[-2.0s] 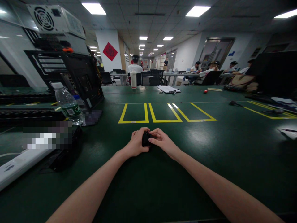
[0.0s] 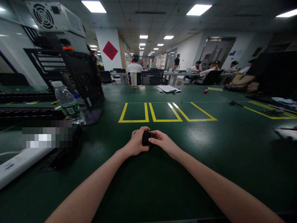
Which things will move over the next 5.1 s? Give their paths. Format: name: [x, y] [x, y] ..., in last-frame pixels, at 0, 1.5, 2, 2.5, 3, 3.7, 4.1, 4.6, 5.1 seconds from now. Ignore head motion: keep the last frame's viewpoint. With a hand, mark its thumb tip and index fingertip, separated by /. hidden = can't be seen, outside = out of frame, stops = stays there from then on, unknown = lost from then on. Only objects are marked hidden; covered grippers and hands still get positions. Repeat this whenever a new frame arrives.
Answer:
right hand: [151, 140]/[150, 134] [151, 134]/[147, 135] [150, 139]/[148, 135] [150, 137]/[149, 134] [151, 139]/[149, 135] [150, 139]/[149, 135] [150, 140]/[148, 135] [150, 139]/[148, 135] [150, 138]/[148, 135]

